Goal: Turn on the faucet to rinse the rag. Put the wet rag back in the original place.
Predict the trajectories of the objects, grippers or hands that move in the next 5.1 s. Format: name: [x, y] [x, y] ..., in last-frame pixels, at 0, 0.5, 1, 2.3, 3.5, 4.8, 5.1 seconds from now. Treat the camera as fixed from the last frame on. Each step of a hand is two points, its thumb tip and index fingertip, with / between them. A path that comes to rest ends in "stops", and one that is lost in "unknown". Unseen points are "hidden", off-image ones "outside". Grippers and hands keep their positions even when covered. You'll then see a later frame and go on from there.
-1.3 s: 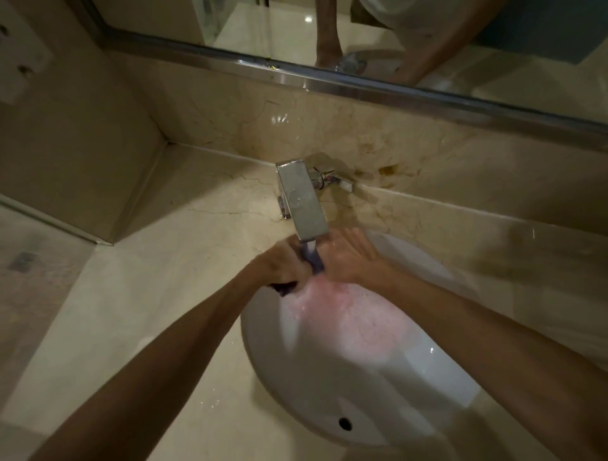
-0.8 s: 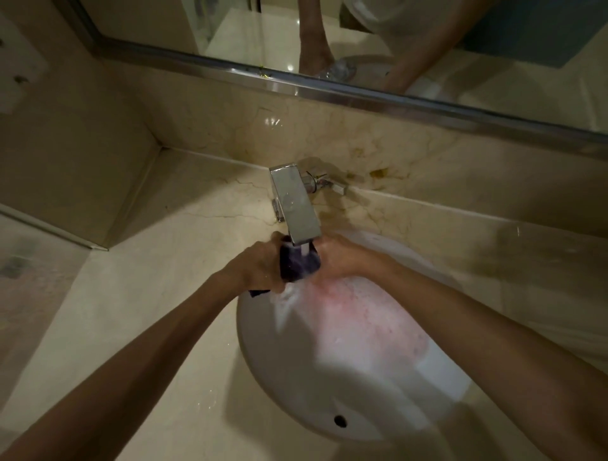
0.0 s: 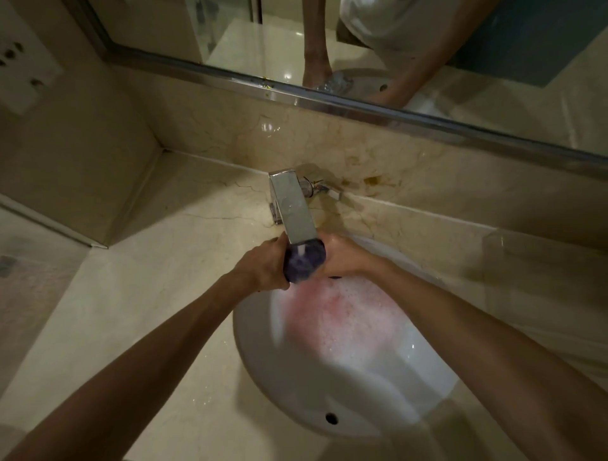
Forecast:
purple rag: [304, 260] [320, 284] [336, 306] [333, 339] [314, 336] [311, 321] [342, 343]
left hand: [287, 284]/[292, 247] [300, 286]/[308, 262] [316, 271]/[339, 273] [342, 293]/[352, 282] [295, 350]/[305, 330] [325, 353]/[306, 320] [353, 375]/[335, 331]
right hand: [299, 277]/[304, 248] [332, 243]/[326, 275] [340, 333]/[314, 324] unknown

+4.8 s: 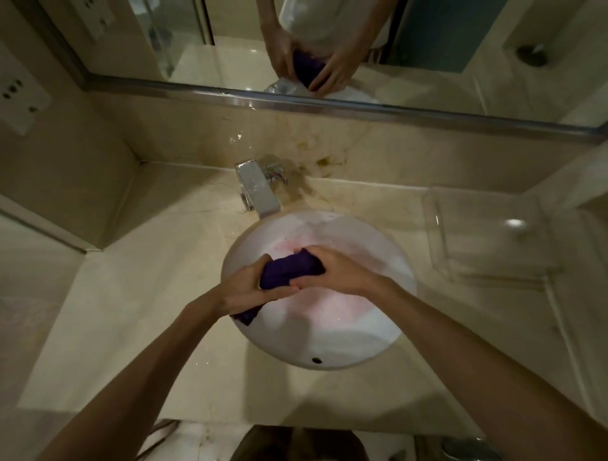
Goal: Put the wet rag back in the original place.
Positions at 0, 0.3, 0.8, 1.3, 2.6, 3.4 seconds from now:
purple rag: [283, 272] [309, 283] [305, 263] [339, 239] [506, 237] [492, 231]
left hand: [296, 291]/[281, 274] [317, 298]/[303, 276] [317, 262]/[307, 233] [318, 206]/[312, 208] [493, 206]/[497, 197] [488, 234]/[485, 214]
right hand: [290, 283]/[295, 255] [321, 281]/[327, 272] [341, 245]/[349, 240] [356, 204]/[372, 202] [533, 213]/[547, 206] [508, 240]/[514, 219]

